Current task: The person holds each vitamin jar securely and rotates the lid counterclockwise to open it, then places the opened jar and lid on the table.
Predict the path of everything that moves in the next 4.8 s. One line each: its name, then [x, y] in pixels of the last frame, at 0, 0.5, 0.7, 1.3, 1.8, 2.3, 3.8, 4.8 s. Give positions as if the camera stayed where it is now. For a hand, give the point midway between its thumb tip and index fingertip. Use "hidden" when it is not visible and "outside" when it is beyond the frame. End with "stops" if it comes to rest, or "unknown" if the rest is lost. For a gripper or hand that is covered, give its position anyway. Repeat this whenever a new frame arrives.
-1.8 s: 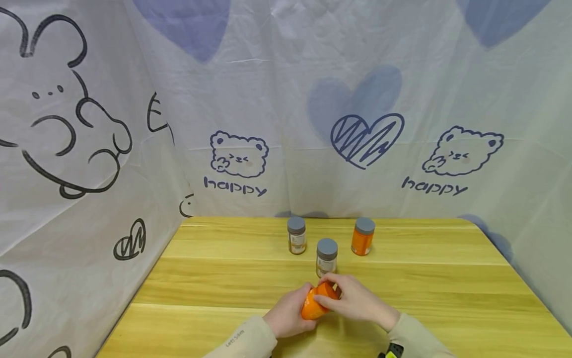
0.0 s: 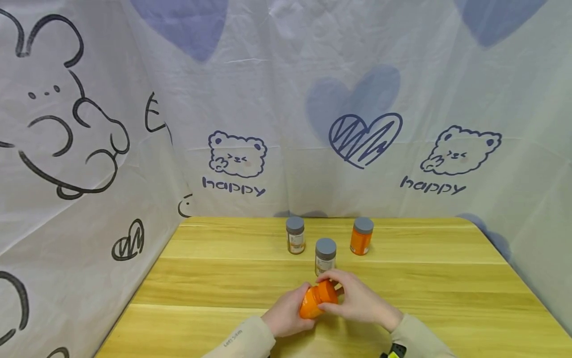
orange vitamin jar with foil seal: [309, 304] [310, 303] [309, 301] [302, 289] [293, 279] [283, 272] [251, 264] [243, 270]
orange screw lid: [327, 291] [329, 291] [328, 291] [325, 285] [319, 282] [311, 279] [281, 284] [282, 276]
left hand: [312, 303] [313, 302] [312, 300] [304, 291] [297, 280] [286, 272] [261, 257] [251, 261]
right hand: [313, 288] [314, 286] [314, 285] [311, 279] [307, 276] [299, 271] [276, 277] [276, 269]

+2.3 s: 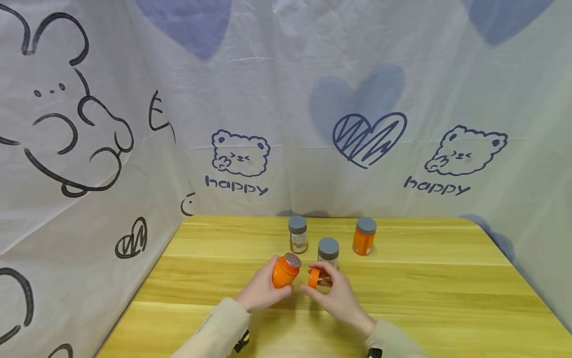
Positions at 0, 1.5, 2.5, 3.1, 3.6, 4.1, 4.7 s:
orange vitamin jar with foil seal: [285, 271] [254, 263] [246, 269] stops
orange screw lid: [314, 278] [283, 284] [284, 276] stops
left hand: [289, 272] [263, 256] [253, 260] [253, 260] [251, 268] [251, 272] [251, 274]
right hand: [302, 271] [279, 276] [279, 269] [280, 267] [280, 267] [282, 269] [282, 272]

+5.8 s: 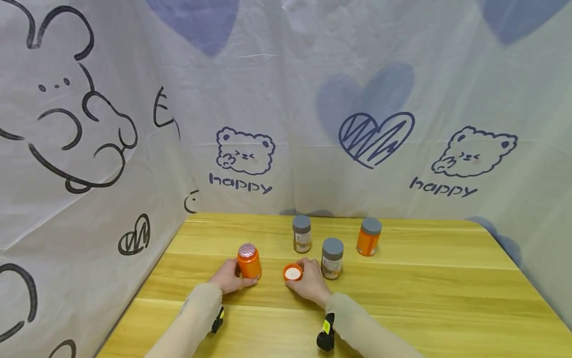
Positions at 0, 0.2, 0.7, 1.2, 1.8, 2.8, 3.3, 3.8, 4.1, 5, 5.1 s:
clear vitamin jar with gray lid: [332, 259] [332, 259] [332, 259] [332, 259] [332, 259] [332, 259] [332, 259] [332, 259] [332, 258] [340, 268] [340, 270]
left hand: [254, 270] [254, 270] [253, 269] [252, 263] [251, 230] [306, 219] [326, 236] [331, 245] [335, 250] [342, 267] [342, 268]
right hand: [288, 269] [289, 269] [289, 268] [289, 266] [291, 251] [351, 236] [359, 248] [361, 252] stops

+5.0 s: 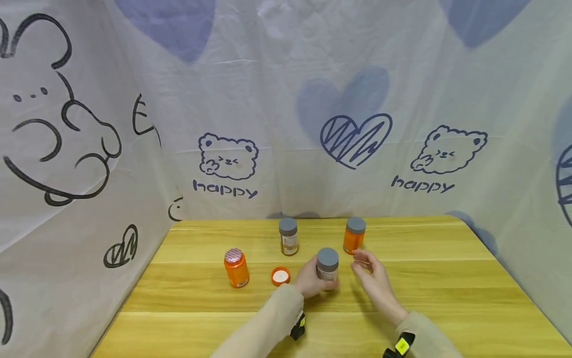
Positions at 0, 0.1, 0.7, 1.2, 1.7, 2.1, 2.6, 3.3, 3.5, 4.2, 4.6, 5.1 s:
clear vitamin jar with gray lid: [327, 268] [327, 270] [327, 274] [326, 275] [325, 278] [325, 280] stops
left hand: [329, 267] [329, 268] [330, 273] [327, 276] [325, 278] [324, 282] stops
right hand: [348, 253] [348, 253] [347, 253] [341, 252] [332, 250] [327, 252] [326, 255] [324, 262] stops

